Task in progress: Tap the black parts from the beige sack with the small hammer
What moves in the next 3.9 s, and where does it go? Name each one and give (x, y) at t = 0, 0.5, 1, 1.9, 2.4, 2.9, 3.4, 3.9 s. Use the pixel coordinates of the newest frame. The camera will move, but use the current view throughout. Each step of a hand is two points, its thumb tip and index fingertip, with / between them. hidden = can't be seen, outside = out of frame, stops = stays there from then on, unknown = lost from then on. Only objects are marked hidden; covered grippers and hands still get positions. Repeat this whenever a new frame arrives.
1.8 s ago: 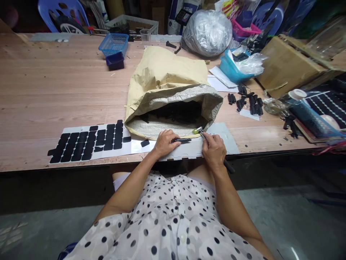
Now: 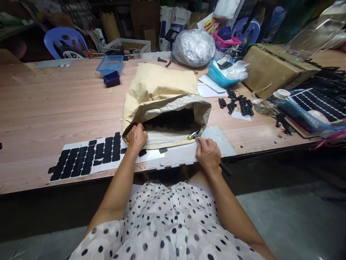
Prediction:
small hammer with yellow-green head: (197, 139) (197, 139) (197, 140) (191, 149) (185, 151) (199, 140) stops
left hand: (142, 131)/(143, 130) (172, 150)/(175, 148) (176, 149)/(178, 147) (176, 149)/(178, 147) (176, 149)/(177, 142) (177, 149)/(178, 142) (177, 152)/(179, 150) (176, 177)/(179, 179)
right hand: (200, 144)/(197, 138) (200, 144)/(197, 138) (200, 144)/(198, 138) (193, 153)/(187, 146) (189, 155)/(181, 148) (202, 143)/(197, 138) stops

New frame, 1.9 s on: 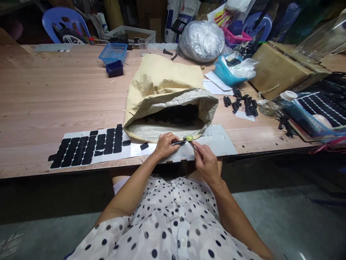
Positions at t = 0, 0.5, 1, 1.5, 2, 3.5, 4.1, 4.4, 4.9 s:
small hammer with yellow-green head: (193, 145) (186, 147) (201, 138) (198, 136) (199, 136) (198, 136) (192, 147) (189, 148) (187, 146)
left hand: (177, 145)/(179, 143) (177, 145)/(178, 138) (178, 145)/(179, 138) (178, 148)/(180, 146) (176, 172)/(178, 174) (176, 147)/(176, 144) stops
right hand: (195, 150)/(188, 142) (190, 151)/(183, 144) (203, 141)/(199, 135) (202, 142)/(199, 136) (202, 142)/(200, 136) (202, 141)/(198, 136) (194, 151)/(188, 143) (191, 151)/(185, 144) (190, 149)/(184, 142)

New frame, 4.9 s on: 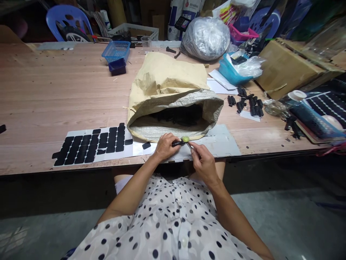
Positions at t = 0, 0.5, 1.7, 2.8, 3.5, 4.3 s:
small hammer with yellow-green head: (190, 146) (200, 136) (199, 136) (199, 136) (199, 145) (188, 148)
left hand: (177, 145)/(179, 143) (178, 145)/(179, 144) (174, 137)/(176, 134) (179, 145)/(178, 143) stops
right hand: (192, 149)/(186, 142) (203, 141)/(200, 135) (202, 141)/(200, 135) (202, 141)/(199, 135) (200, 148)/(196, 139) (190, 151)/(184, 143)

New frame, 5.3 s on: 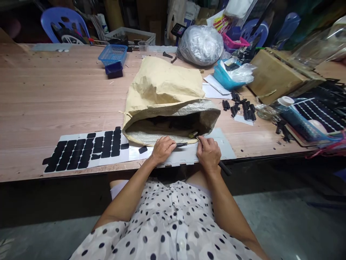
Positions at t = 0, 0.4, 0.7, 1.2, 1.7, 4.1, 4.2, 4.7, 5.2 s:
small hammer with yellow-green head: (197, 138) (197, 138) (198, 139) (196, 138) (196, 139) hidden hidden hidden (226, 144)
beige woven sack: (169, 101) (169, 101) (169, 101) (169, 101) (169, 101) (171, 94) (174, 92) (171, 98) (170, 99)
slim black plastic part: (180, 144) (177, 177) hidden hidden hidden hidden hidden hidden hidden
left hand: (174, 144)/(176, 147) (171, 173)/(171, 172) (171, 176)/(171, 173) (170, 173)/(170, 173) (171, 173)/(170, 173) (183, 128)/(181, 118) (180, 130)/(178, 120) (183, 136)/(178, 130) (160, 132)/(158, 133)
right hand: (200, 142)/(198, 137) (200, 142)/(198, 137) (200, 142)/(197, 137) (200, 143)/(196, 138) (199, 143)/(196, 138) (204, 76)/(201, 77) (211, 70)/(205, 68) (201, 97)/(201, 92) (182, 135)/(181, 130)

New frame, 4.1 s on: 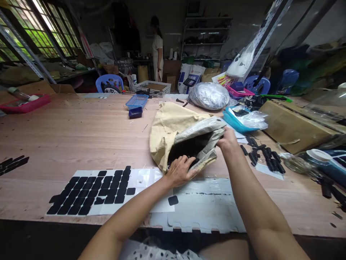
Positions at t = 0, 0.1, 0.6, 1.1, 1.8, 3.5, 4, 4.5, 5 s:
small hammer with yellow-green head: hidden hidden hidden (254, 203) (254, 203) (254, 203) (254, 203) (247, 193) (249, 193)
left hand: (196, 171)/(194, 159) (194, 173)/(191, 160) (196, 180)/(190, 172) (171, 174)/(168, 174) (152, 151)/(150, 147) (151, 152)/(148, 149) (168, 170)/(167, 155) (169, 168)/(170, 161) (184, 170)/(184, 170)
right hand: (216, 120)/(213, 121) (222, 116)/(217, 114) (215, 141)/(214, 136) (195, 178)/(194, 171) (199, 168)/(195, 158) (197, 170)/(201, 174) (187, 173)/(192, 161) (236, 186)/(234, 179) (249, 195)/(247, 194)

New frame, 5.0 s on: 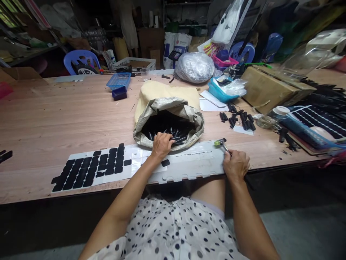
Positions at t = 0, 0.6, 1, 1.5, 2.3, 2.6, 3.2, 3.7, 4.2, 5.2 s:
small hammer with yellow-green head: (227, 151) (199, 166) (189, 163) (185, 164) (207, 151) (206, 151) (206, 151) (205, 150) (206, 150) (189, 162)
slim black plastic part: hidden (177, 159) (177, 158) (176, 158) (176, 155) (183, 187) hidden hidden hidden hidden
left hand: (173, 143)/(173, 143) (176, 161)/(178, 158) (177, 161)/(179, 158) (177, 161)/(179, 158) (173, 154)/(175, 159) (179, 184)/(179, 182) (175, 159)/(176, 158) (174, 144)/(174, 144) (177, 160)/(178, 157) (178, 161)/(180, 158)
right hand: (227, 153)/(225, 153) (198, 170)/(195, 159) (192, 169)/(187, 158) (190, 168)/(183, 159) (209, 154)/(207, 149) (208, 155)/(207, 149) (207, 155)/(206, 149) (206, 155)/(204, 149) (207, 153)/(205, 148) (192, 167)/(184, 158)

